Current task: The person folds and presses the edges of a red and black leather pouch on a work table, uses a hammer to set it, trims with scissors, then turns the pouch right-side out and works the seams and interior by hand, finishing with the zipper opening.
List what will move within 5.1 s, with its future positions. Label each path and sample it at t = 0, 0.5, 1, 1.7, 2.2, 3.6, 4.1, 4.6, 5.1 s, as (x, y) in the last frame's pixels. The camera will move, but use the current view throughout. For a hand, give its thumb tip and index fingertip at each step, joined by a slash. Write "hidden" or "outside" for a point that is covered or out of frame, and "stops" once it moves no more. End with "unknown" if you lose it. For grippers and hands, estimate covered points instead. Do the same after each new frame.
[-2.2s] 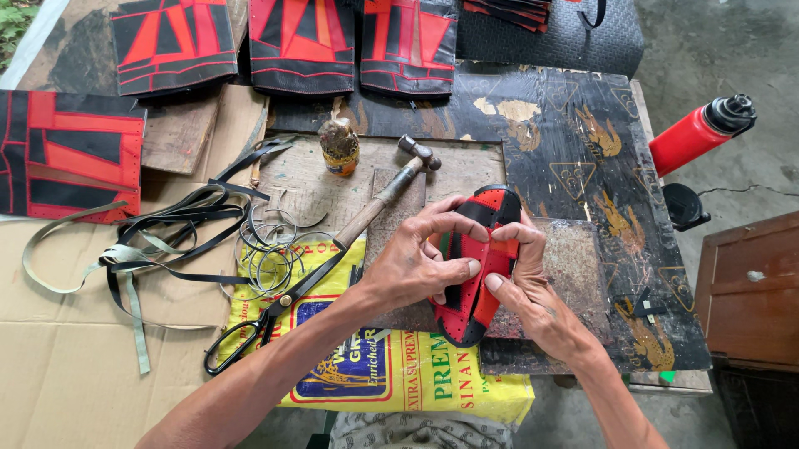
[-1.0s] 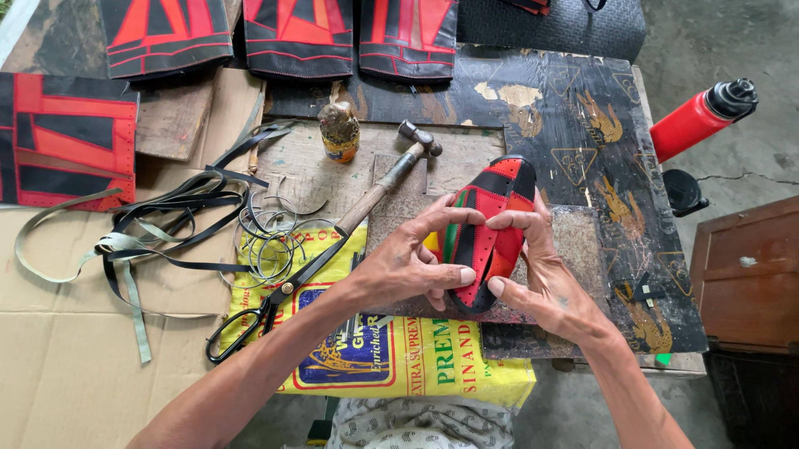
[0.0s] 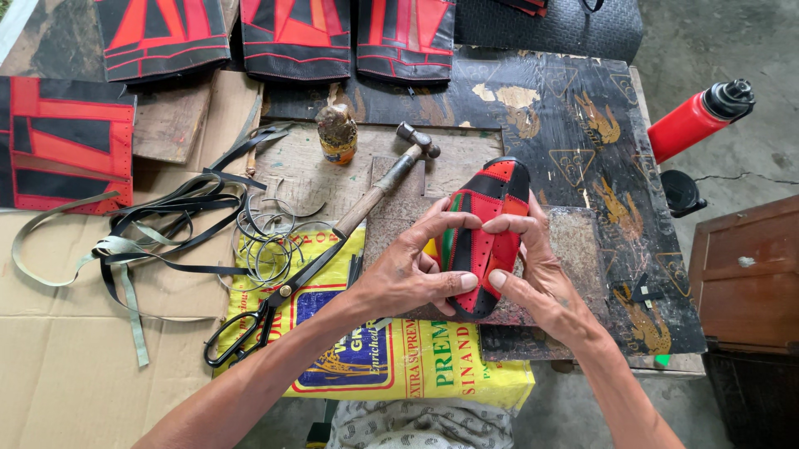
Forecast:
red and black leather pouch: (484, 239) (484, 238) (484, 240) (482, 245) (475, 247) (481, 236) (487, 217) (508, 236) (518, 250)
left hand: (471, 279)/(479, 225) (469, 271)/(478, 225) (483, 287)/(477, 229) (483, 256)/(462, 178) (481, 245)/(469, 179) (494, 299)/(470, 204) (491, 288)/(490, 207) (433, 271)/(434, 209) (447, 294)/(443, 239)
right hand: (491, 279)/(491, 226) (487, 276)/(488, 229) (491, 273)/(486, 232) (489, 263)/(508, 203) (489, 246)/(499, 192) (481, 215)/(502, 160) (520, 214)/(524, 191) (541, 246)/(555, 219) (468, 255)/(480, 234)

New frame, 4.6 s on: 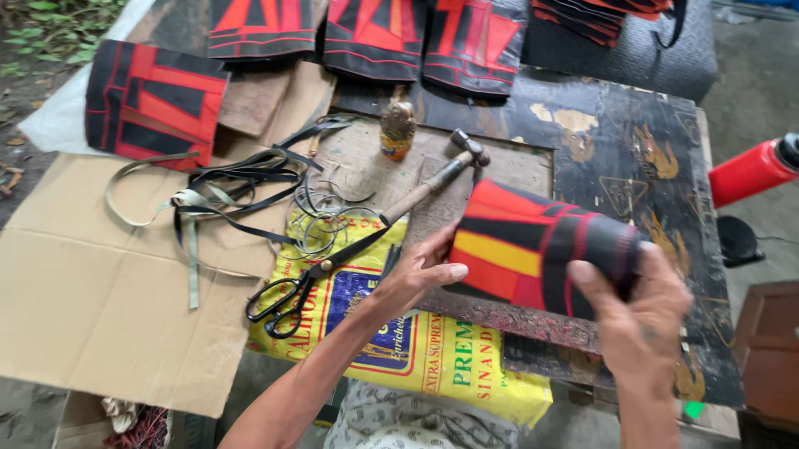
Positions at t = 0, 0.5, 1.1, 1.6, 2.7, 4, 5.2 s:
red and black leather pouch: (543, 252) (550, 269) (515, 245) (522, 243) (530, 222) (517, 239) (538, 275)
thin dark strip: hidden hidden hidden (395, 277) (495, 266) (497, 270) (603, 250)
left hand: (463, 272)/(472, 216) (471, 301)/(475, 249) (449, 202)/(445, 185) (387, 285)/(375, 286) (493, 276)/(492, 265) (434, 279)/(436, 272) (373, 298)/(374, 292)
right hand: (575, 266)/(594, 242) (500, 262)/(516, 244) (521, 295)/(506, 256) (517, 290)/(512, 256) (517, 251)/(519, 247) (509, 258)/(511, 256) (591, 253)/(587, 228)

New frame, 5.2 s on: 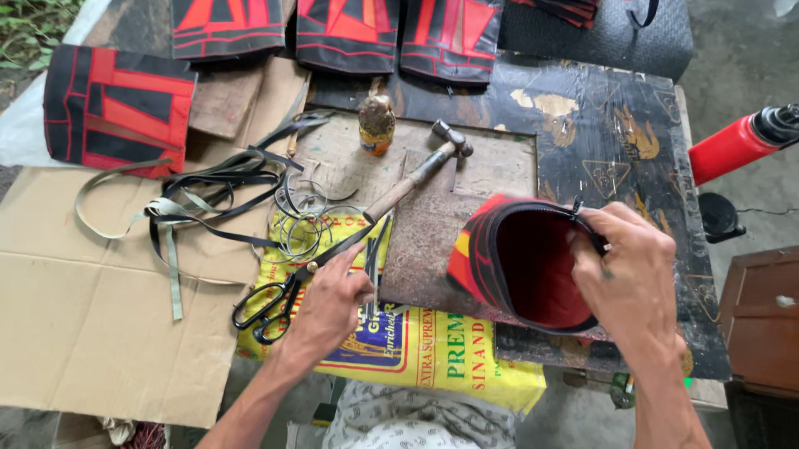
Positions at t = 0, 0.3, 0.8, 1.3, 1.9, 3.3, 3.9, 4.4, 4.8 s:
red and black leather pouch: (527, 263) (529, 253) (520, 264) (543, 259) (525, 256) (539, 342) (524, 323) (476, 342) (531, 383)
thin dark strip: (589, 233) (581, 244) (574, 248) hidden hidden hidden hidden hidden hidden
thin dark strip: (372, 259) (369, 262) (404, 296) (435, 276) (482, 244) (735, 17) outside hidden hidden
left hand: (365, 295)/(365, 289) (355, 259)/(362, 247) (427, 252)/(441, 236) (490, 264)/(515, 254) (482, 224)/(491, 204) (517, 250)/(493, 253) (567, 312)/(568, 330) (505, 357)/(500, 363) (487, 345)/(556, 338)
right hand: (578, 238)/(573, 213) (578, 249)/(578, 207) (572, 260)/(566, 205) (562, 246)/(562, 200) (560, 264)/(579, 222) (642, 325)/(619, 273) (539, 331)/(510, 294) (516, 332)/(490, 300) (545, 357)/(513, 327)

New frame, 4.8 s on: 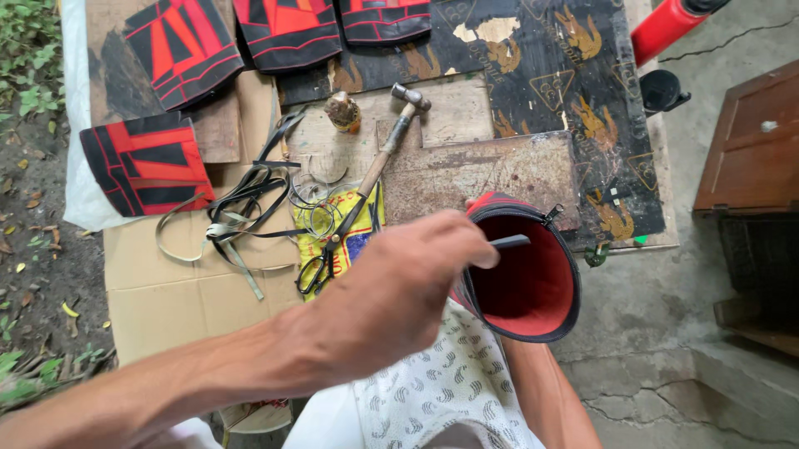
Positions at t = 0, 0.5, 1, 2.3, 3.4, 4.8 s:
red and black leather pouch: (519, 268) (448, 203) (445, 212) (458, 226) (439, 209) (437, 212)
left hand: (442, 287)/(475, 275) (479, 234)/(475, 228) unknown
right hand: (527, 247)/(500, 231) (492, 192)/(474, 181) (479, 202)/(472, 181) (492, 221)/(494, 206) (472, 188)/(466, 178) (471, 191)/(465, 182)

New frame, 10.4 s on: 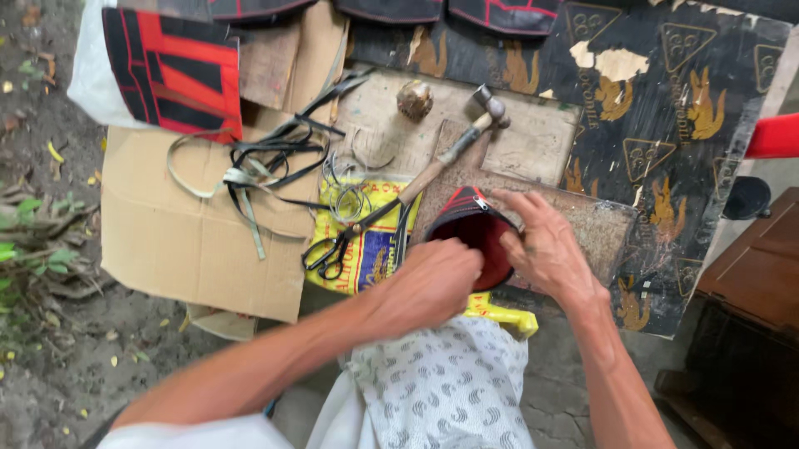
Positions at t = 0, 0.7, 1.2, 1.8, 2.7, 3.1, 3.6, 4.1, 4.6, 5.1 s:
red and black leather pouch: (473, 234) (494, 239) (488, 229) (463, 231) (472, 234) (473, 234) (469, 231) (471, 232) (463, 231) (460, 232)
right hand: (502, 230)/(492, 194) (518, 258)/(533, 233) (518, 260)/(521, 244) (502, 251)/(502, 204) (506, 237)/(507, 201) (505, 236)/(506, 201) (502, 235)/(502, 200) (504, 236)/(505, 201) (501, 235)/(500, 199) (498, 235)/(497, 199)

